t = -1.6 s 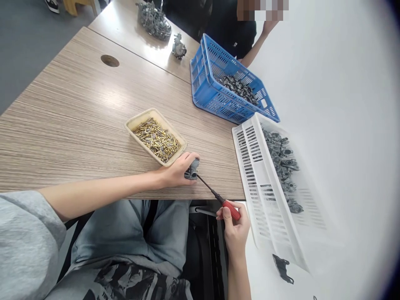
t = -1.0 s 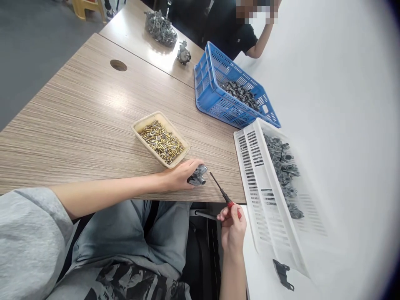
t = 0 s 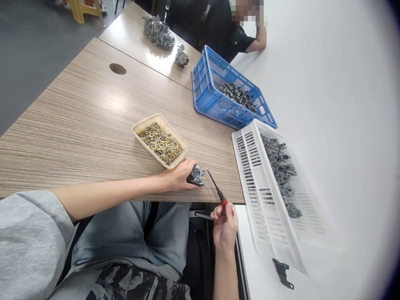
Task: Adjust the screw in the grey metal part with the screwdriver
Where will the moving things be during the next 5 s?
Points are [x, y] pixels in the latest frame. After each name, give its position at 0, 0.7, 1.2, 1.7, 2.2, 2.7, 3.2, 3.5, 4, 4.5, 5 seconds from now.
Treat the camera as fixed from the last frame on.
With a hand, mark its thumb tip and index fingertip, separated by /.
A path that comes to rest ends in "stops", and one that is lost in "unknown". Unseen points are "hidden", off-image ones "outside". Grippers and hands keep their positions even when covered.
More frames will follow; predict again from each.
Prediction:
red-handled screwdriver: [221, 196] [220, 197] [219, 200] [219, 203] [226, 217] [230, 219] [229, 216] [231, 215] [234, 202] [230, 175] [228, 177]
grey metal part: [196, 175] [196, 177] [196, 171] [196, 172] [195, 176] [195, 176] [195, 175] [195, 176] [195, 174] [204, 157] [202, 158]
left hand: [198, 188]/[199, 169] [193, 187]/[205, 170] [195, 181]/[202, 163] [190, 180]/[204, 166] [189, 184]/[205, 169] [188, 184]/[206, 169] [188, 184]/[203, 173] [187, 184]/[203, 173] [191, 182]/[205, 167] [202, 165]/[213, 154] [199, 164]/[210, 157]
right hand: [229, 202]/[225, 209] [227, 204]/[223, 213] [226, 206]/[222, 216] [226, 209]/[221, 217] [236, 228]/[231, 226] [238, 230]/[235, 227] [238, 227]/[236, 225] [237, 226]/[238, 223] [244, 208]/[241, 210] [241, 178]/[236, 182] [240, 180]/[236, 185]

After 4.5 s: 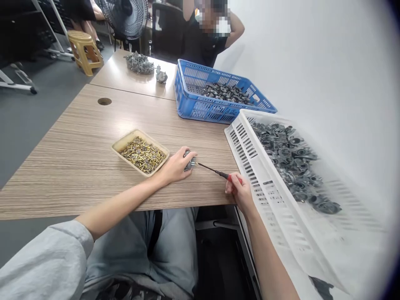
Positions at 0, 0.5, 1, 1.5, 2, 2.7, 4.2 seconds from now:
left hand: [189, 169]/[196, 155] [185, 168]/[195, 159] [186, 168]/[194, 160] [187, 172]/[195, 163] [188, 172]/[195, 162] [189, 170]/[195, 162] [190, 172]/[197, 165]
right hand: [232, 175]/[230, 181] [231, 177]/[231, 184] [229, 177]/[230, 183] [230, 179]/[229, 181] [229, 180]/[228, 183] [230, 179]/[228, 182] [224, 181]/[225, 180]

